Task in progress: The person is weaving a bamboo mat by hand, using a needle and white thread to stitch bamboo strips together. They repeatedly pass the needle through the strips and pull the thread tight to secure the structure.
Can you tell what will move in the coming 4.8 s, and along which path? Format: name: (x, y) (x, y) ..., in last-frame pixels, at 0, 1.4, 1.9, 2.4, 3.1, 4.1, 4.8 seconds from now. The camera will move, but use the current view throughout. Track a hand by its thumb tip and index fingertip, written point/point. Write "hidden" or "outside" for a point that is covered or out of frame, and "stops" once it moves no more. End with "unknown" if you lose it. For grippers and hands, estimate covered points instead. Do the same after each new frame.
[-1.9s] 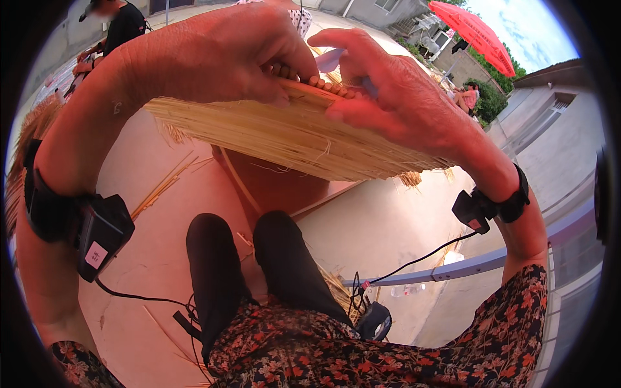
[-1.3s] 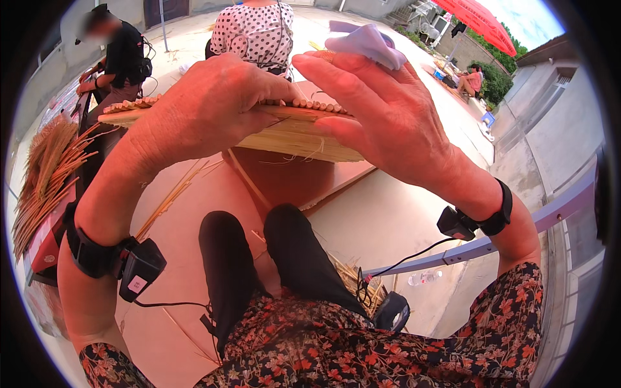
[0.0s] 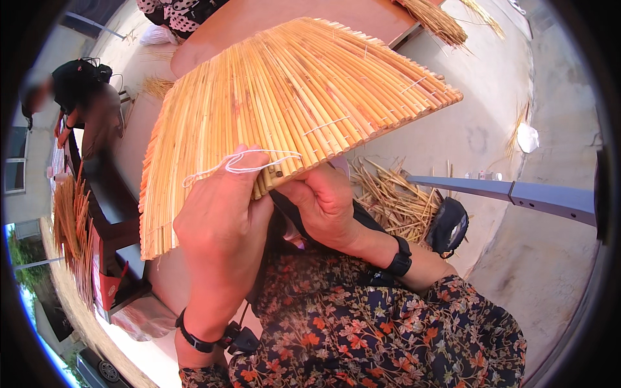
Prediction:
bamboo strip mat: (277, 107) (285, 104) (278, 121) (268, 126) (297, 70) (261, 19) (303, 102)
needle with white thread: (254, 160) (432, 141) (375, 183) (398, 209) (351, 152) (236, 59) (322, 197)
left hand: (254, 191)/(258, 154) (260, 181)/(278, 146) (283, 195)/(297, 167) (281, 194)/(298, 165) (247, 147)/(271, 98) (180, 98)/(198, 34) (284, 191)/(302, 150)
right hand: (278, 186)/(273, 172) (430, 133)/(422, 142) (383, 175)/(379, 177) (408, 203)/(406, 202) (359, 164)/(350, 157) (267, 92)/(239, 61) (339, 196)/(322, 184)

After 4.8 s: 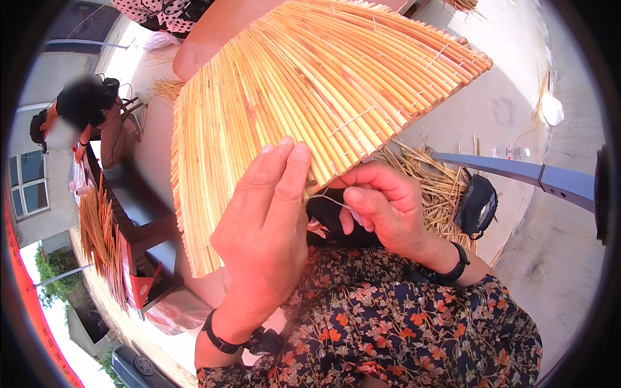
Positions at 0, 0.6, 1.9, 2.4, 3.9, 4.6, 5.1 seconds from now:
bamboo strip mat: (296, 92) (295, 109) (268, 60) (211, 21) outside outside (145, 0)
needle with white thread: (330, 194) (337, 197) (304, 170) (191, 77) (106, 47) (46, 87) (54, 78)
left hand: (288, 191)/(299, 147) (298, 197)/(309, 159) (211, 152)/(234, 80) (157, 124)/(169, 49) (58, 139)/(73, 65) (65, 148)/(73, 81) (58, 140)/(69, 79)
right hand: (348, 192)/(329, 179) (349, 195)/(336, 190) (335, 178)/(313, 166) (234, 105)/(206, 77) (126, 66)/(112, 65) (64, 96)/(60, 94) (69, 88)/(72, 87)

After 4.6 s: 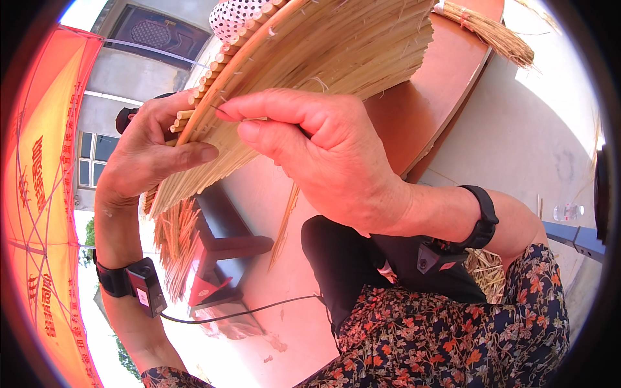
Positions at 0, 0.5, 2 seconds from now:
bamboo strip mat: (296, 63) (289, 64) (244, 96)

